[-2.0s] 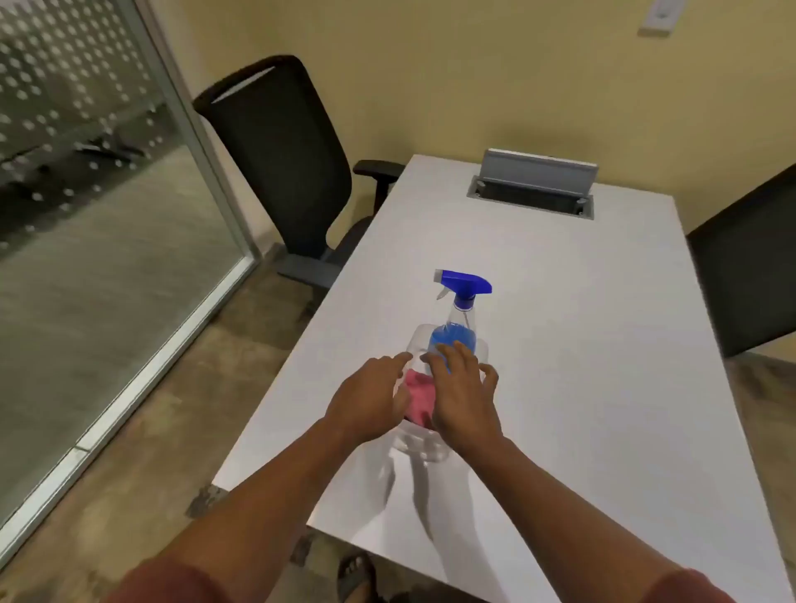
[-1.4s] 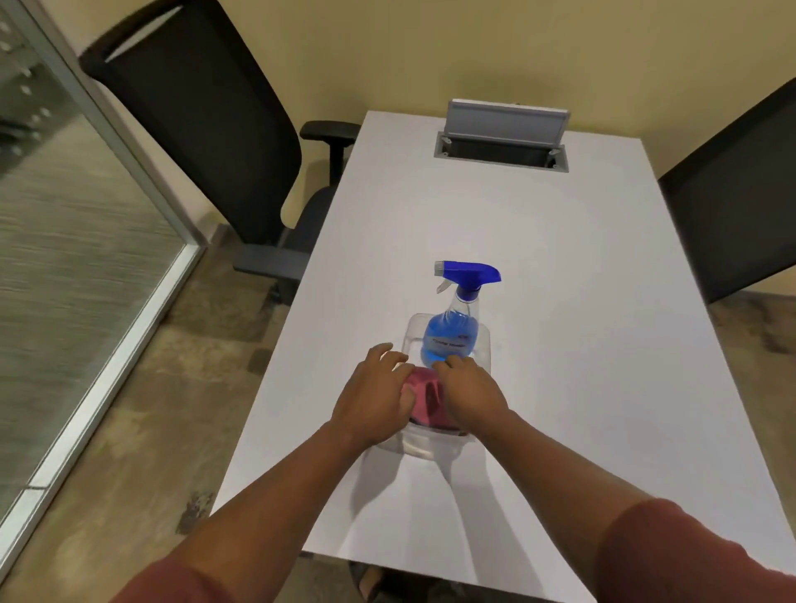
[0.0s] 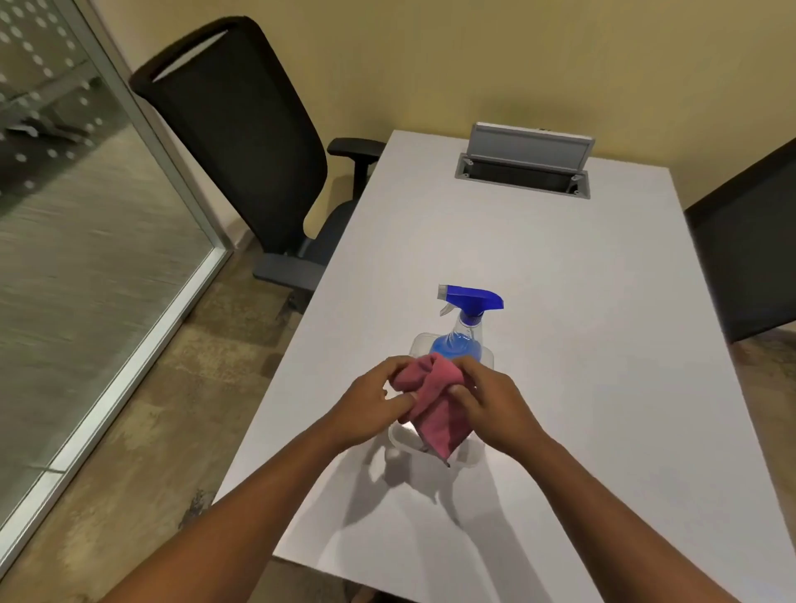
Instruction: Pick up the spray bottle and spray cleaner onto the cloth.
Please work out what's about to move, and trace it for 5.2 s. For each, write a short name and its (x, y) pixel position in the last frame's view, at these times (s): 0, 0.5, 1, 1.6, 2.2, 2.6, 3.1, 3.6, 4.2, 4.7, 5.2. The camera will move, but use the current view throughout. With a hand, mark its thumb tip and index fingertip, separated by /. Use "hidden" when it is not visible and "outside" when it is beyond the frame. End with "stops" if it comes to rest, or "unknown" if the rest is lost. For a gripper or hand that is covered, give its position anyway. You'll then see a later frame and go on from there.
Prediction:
pink cleaning cloth: (434, 400) (421, 413) (418, 414) (413, 420) (391, 383) (367, 373) (364, 351) (371, 333) (361, 328) (362, 334) (364, 339)
blue spray bottle: (463, 338) (463, 338) (463, 338) (463, 338) (463, 338) (448, 356) (454, 377) (449, 415) (437, 482) (445, 454) (467, 419)
left hand: (418, 391)/(424, 364) (426, 382)/(411, 384) (408, 399)/(414, 392) (414, 371)/(419, 394) (371, 339)/(393, 349) (346, 334)/(373, 338) (333, 317)/(362, 315) (333, 301)/(364, 300) (326, 295)/(356, 293) (327, 299)/(357, 295) (331, 304)/(361, 299)
right hand: (449, 380)/(440, 372) (457, 369)/(434, 365) (450, 371)/(433, 369) (407, 356)/(390, 354) (460, 331)/(481, 303) (444, 339)/(455, 327) (456, 306)/(453, 295) (411, 320)/(423, 327) (403, 367)/(415, 362) (416, 340)/(430, 344) (439, 310)/(453, 319)

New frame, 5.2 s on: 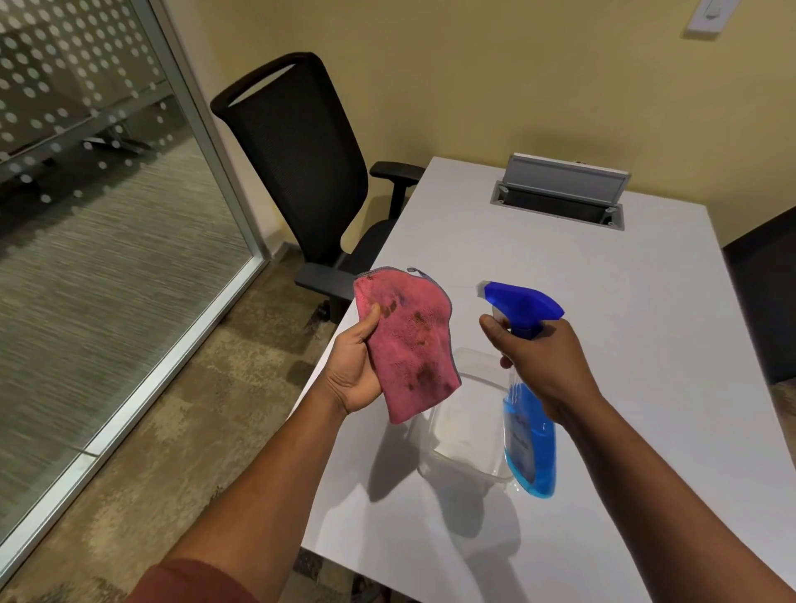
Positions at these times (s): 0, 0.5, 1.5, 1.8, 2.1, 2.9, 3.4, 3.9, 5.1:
pink cleaning cloth: (408, 342) (410, 345) (411, 350) (406, 355) (395, 362) (397, 372) (406, 373) (412, 377) (409, 385)
blue spray bottle: (527, 398) (510, 405) (525, 424) (519, 397) (505, 370) (489, 366) stops
left hand: (380, 306)/(406, 305) (387, 310)/(413, 311) (388, 313)/(414, 313) (383, 319)/(411, 319) (371, 326)/(399, 326) (377, 336)/(401, 335) (380, 337)/(407, 332) (389, 341)/(416, 339) (383, 346)/(411, 344)
right hand: (486, 316)/(497, 326) (462, 324)/(475, 333) (483, 338)/(493, 349) (491, 320)/(498, 318) (479, 329)/(487, 319) (479, 349)/(479, 329) (488, 336)/(495, 320) (487, 331)/(493, 318) (517, 362)/(537, 348)

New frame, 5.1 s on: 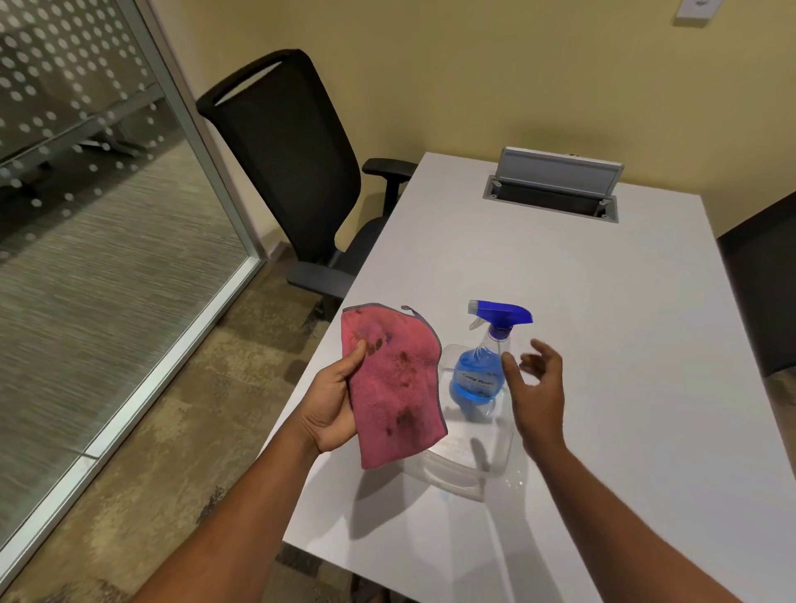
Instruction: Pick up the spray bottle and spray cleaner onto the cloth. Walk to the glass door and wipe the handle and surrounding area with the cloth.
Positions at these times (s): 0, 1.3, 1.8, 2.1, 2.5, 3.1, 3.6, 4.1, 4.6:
pink cleaning cloth: (394, 383) (360, 528) outside outside outside hidden hidden hidden hidden
left hand: (368, 344)/(396, 342) (301, 486)/(313, 484) outside outside unknown
right hand: (504, 358)/(524, 344) (361, 494)/(349, 472) outside outside outside unknown

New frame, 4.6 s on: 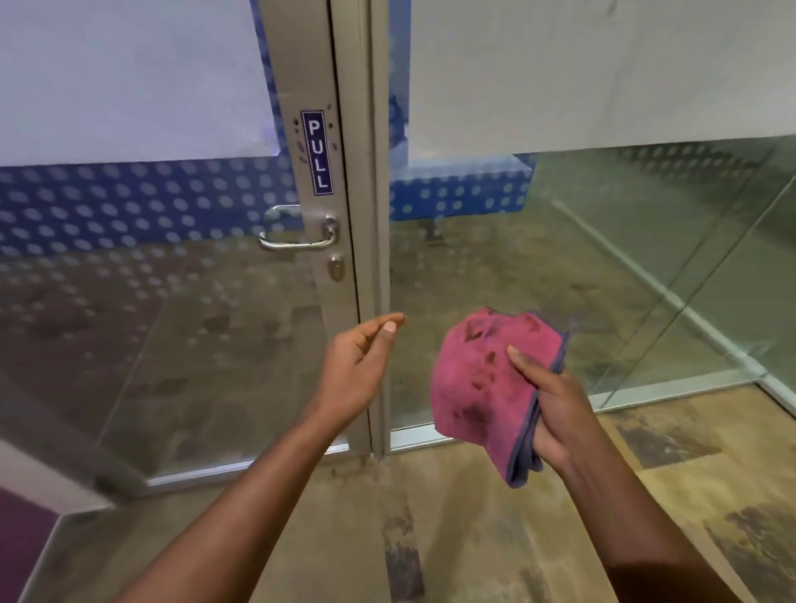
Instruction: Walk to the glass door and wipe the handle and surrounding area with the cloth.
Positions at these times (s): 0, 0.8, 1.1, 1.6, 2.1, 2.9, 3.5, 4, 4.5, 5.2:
pink cleaning cloth: (495, 385) (408, 277) (400, 241) (342, 228) (320, 189) (332, 187) (321, 147) (317, 164) (315, 181) (311, 200)
left hand: (390, 325)/(403, 314) (286, 210)/(278, 180) (283, 192)/(280, 153) (243, 155)/(261, 118) (241, 132)/(262, 94) (248, 134)/(263, 84) (247, 132)/(261, 82) (245, 129)/(260, 81) stops
right hand: (505, 351)/(496, 340) (415, 236)/(415, 237) (400, 209)/(398, 212) (355, 185)/(357, 187) (334, 152)/(330, 147) (350, 150)/(344, 145) (318, 127)/(334, 125) (328, 148)/(333, 134) (330, 169)/(336, 151) (337, 161)/(335, 170)

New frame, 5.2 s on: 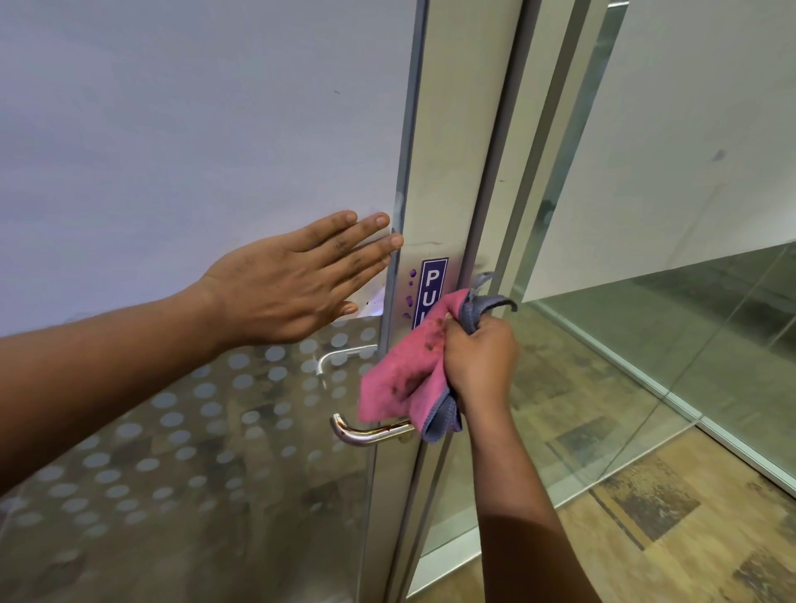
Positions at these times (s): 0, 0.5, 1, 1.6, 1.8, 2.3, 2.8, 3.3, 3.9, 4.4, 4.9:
pink cleaning cloth: (418, 367) (448, 352) (428, 336) (423, 316) (419, 331) (420, 332) (419, 336) (426, 335) (428, 394) (415, 411) (373, 407)
right hand: (455, 316)/(449, 326) (470, 296)/(473, 295) (443, 307)/(439, 297) (443, 291)/(433, 272) (438, 316)/(424, 285) (441, 326)/(427, 301) (438, 323)/(422, 302) (437, 313)/(431, 293) (445, 341)/(446, 345) (434, 363)/(432, 365) (401, 362)/(405, 359)

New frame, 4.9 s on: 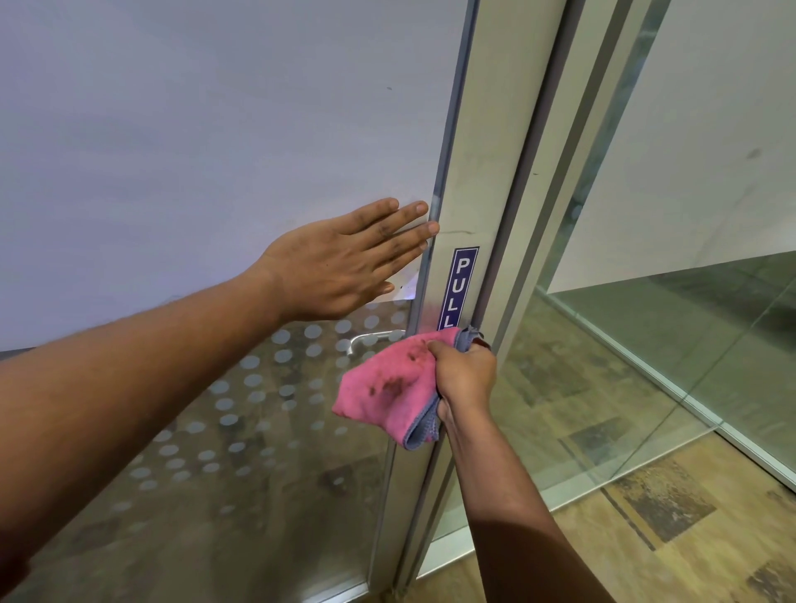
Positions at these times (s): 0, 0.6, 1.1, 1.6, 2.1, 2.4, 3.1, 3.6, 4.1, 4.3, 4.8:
pink cleaning cloth: (400, 385) (420, 377) (417, 356) (430, 312) (417, 360) (400, 354) (518, 392) (481, 412) (479, 407) (471, 407) (471, 419)
right hand: (428, 345)/(432, 342) (456, 350)/(457, 339) (465, 349)/(469, 321) (481, 281)/(472, 276) (457, 333)/(459, 318) (438, 326)/(440, 315) (504, 352)/(498, 350) (462, 364)/(443, 343) (465, 372)/(453, 368) (468, 386)/(456, 373) (481, 385)/(458, 381)

